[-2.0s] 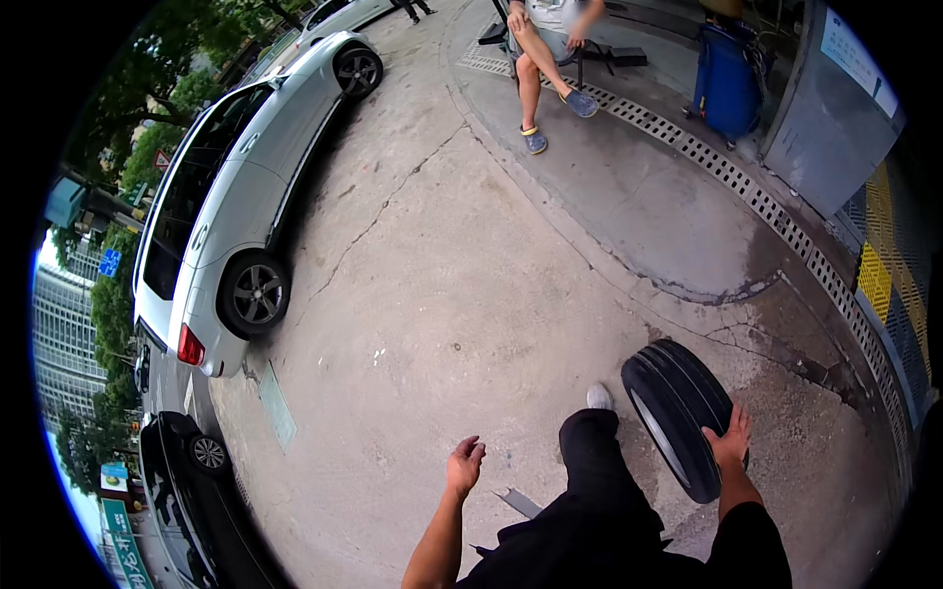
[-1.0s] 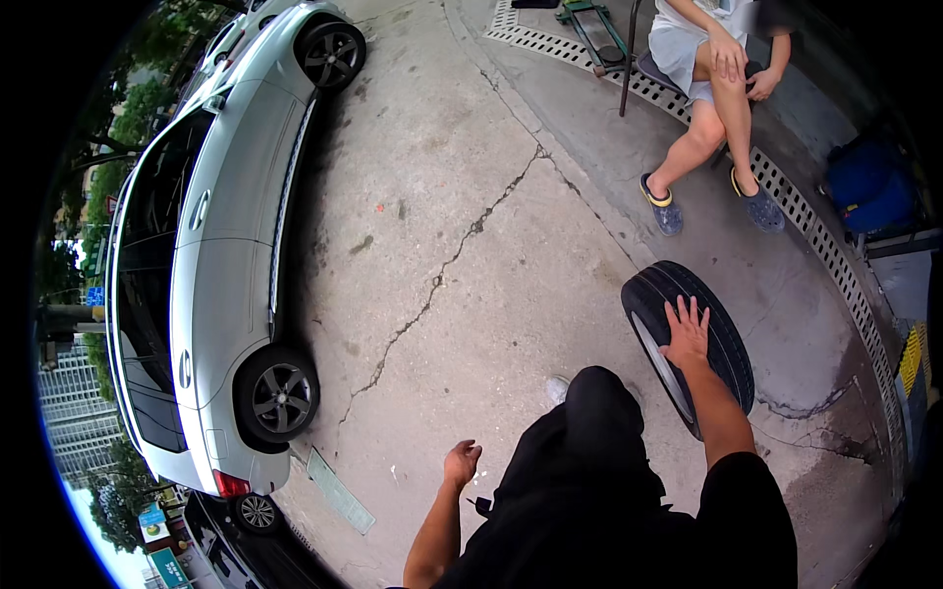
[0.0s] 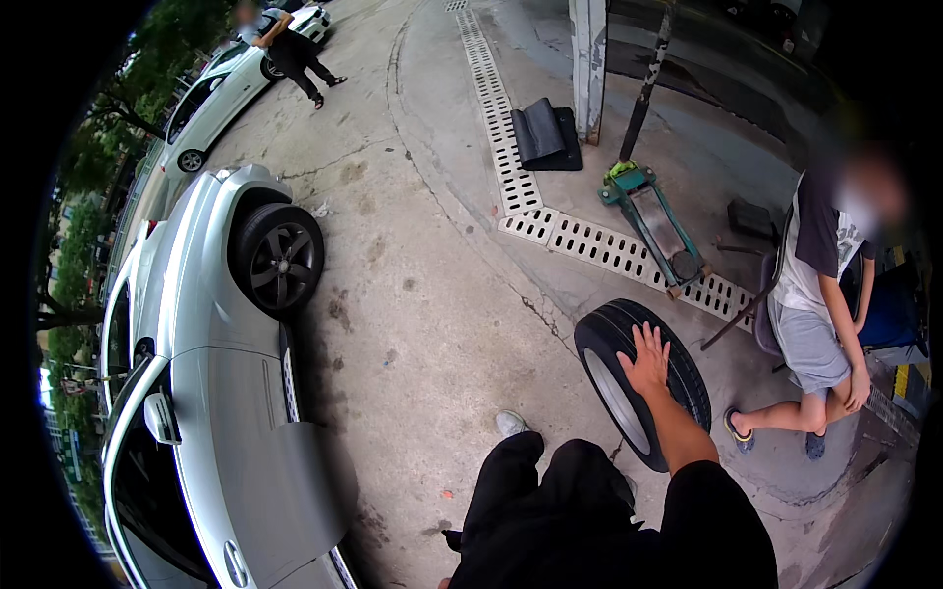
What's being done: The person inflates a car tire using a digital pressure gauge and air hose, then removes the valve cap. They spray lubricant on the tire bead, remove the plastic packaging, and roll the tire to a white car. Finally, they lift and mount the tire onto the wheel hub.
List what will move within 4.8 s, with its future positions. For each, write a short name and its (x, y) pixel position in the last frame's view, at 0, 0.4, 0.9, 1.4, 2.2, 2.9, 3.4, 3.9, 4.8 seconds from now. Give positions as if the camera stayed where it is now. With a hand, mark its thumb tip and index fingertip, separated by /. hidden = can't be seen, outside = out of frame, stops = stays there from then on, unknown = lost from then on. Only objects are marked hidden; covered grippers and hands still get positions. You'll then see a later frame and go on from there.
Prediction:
black tire on silver alloy wheel: (639, 383) (530, 266) (453, 143) (419, 85) (421, 24) (448, 1) outside outside outside
left hand: (462, 553)/(456, 552) (378, 276)/(381, 275) (314, 293)/(313, 303) (335, 81)/(338, 84) (337, 76)/(335, 82) (344, 44)/(342, 48) (384, 8)/(383, 11) (388, 1)/(386, 5) outside
right hand: (625, 361)/(641, 332) (528, 302)/(549, 260) (443, 154)/(465, 136) (406, 98)/(427, 84) (414, 30)/(428, 21) outside outside outside outside

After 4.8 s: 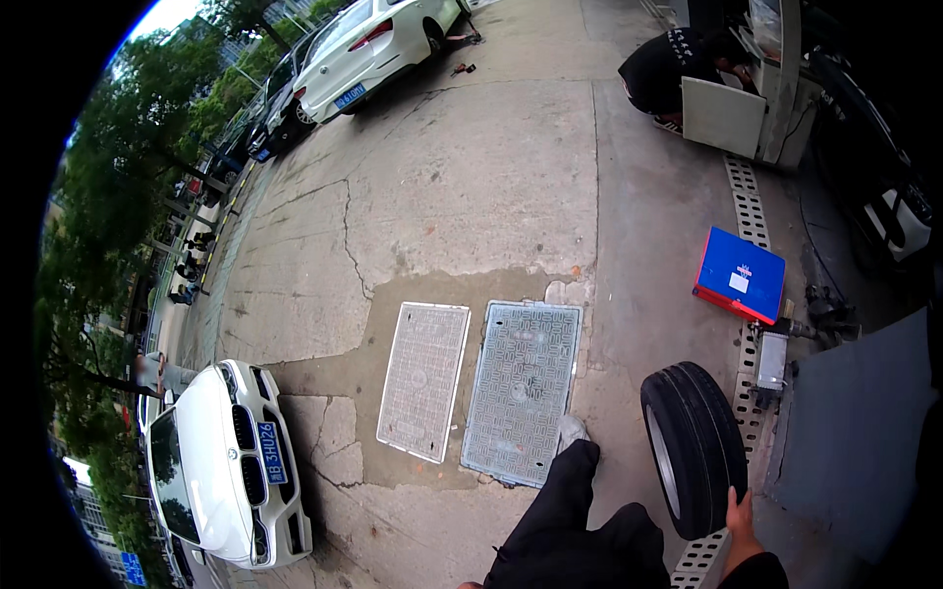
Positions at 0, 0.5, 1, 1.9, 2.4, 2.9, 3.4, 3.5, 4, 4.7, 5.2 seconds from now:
black tire on silver alloy wheel: (693, 449) (642, 279) (597, 173) (548, 81) (537, 59) (510, 37) (497, 25) (493, 24) (489, 19) (484, 23) (481, 29)
left hand: (486, 574)/(483, 573) (460, 287)/(461, 292) (435, 279)/(432, 291) (435, 115)/(434, 123) (448, 76)/(447, 81) (494, 30)/(496, 38) (489, 21)/(487, 29) (488, 20)/(485, 28) (487, 16)/(482, 21) (478, 17)/(482, 18) (480, 20)/(480, 27)
right hand: (730, 489)/(749, 482) (667, 296)/(696, 277) (618, 165)/(643, 165) (563, 64)/(575, 75) (550, 39)/(561, 46) (519, 26)/(525, 31) (512, 17)/(518, 19) (506, 15)/(512, 17) (497, 13)/(503, 16) (497, 17)/(493, 25) (486, 30)/(482, 34)

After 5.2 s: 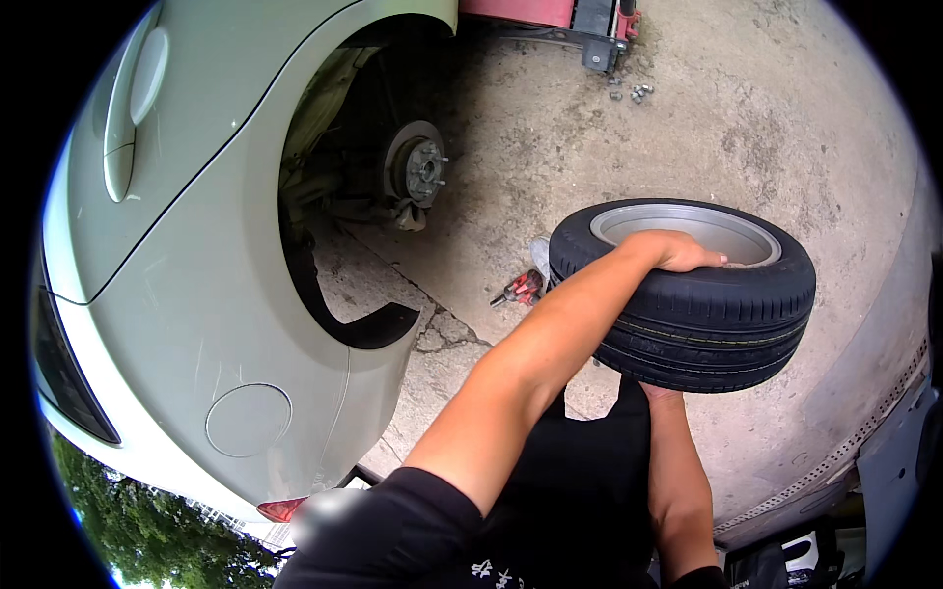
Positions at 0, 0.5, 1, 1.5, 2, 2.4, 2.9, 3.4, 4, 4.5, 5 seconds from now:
black tire on silver alloy wheel: (682, 292) (595, 250) (425, 190) (412, 175) (422, 152) (426, 179) (421, 181) (423, 171) stops
left hand: (725, 265)/(693, 277) (616, 227)/(593, 256) (412, 229)/(351, 208) (413, 202)/(368, 183) (392, 175)/(349, 166) (420, 236)/(404, 230) (408, 210)/(405, 202) (397, 204)/(394, 186) (398, 214)/(392, 193) (387, 207)/(390, 186) (391, 195)/(397, 177)
right hand: (688, 334)/(662, 312) (641, 312)/(613, 296) (472, 237)/(457, 246) (494, 240)/(500, 239) (470, 202)/(476, 176) (460, 202)/(482, 180) (461, 196)/(482, 173) (464, 181)/(476, 164) (469, 127)/(456, 133) (469, 131)/(463, 142) (463, 127)/(458, 134)

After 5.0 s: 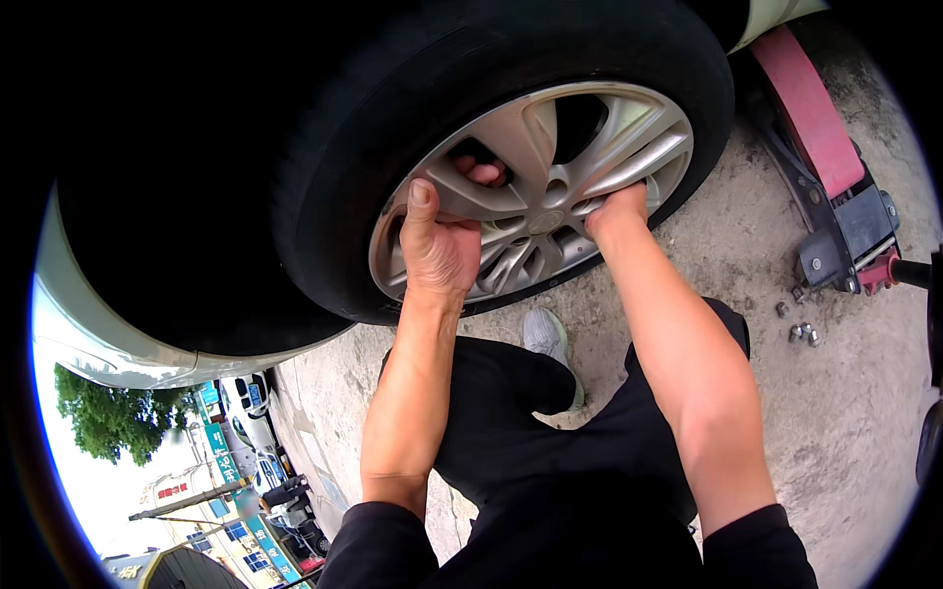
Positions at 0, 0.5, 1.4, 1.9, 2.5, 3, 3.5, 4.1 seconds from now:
black tire on silver alloy wheel: (516, 174) (525, 177) (511, 181) (515, 167) (512, 174) (493, 171) (512, 159) (490, 155)
left hand: (410, 183)/(458, 154) (508, 107)/(527, 112) (402, 240)/(422, 224) (414, 206)/(418, 193) (412, 200)/(417, 183) (396, 174)/(397, 162) (359, 158)/(375, 144) (379, 193)/(377, 166)
right hand: (621, 163)/(607, 162) (615, 188)/(601, 188) (596, 177)/(592, 184) (556, 229)/(587, 206) (556, 218)/(586, 199) (530, 213)/(562, 199) (503, 207)/(547, 187) (503, 214)/(530, 185)

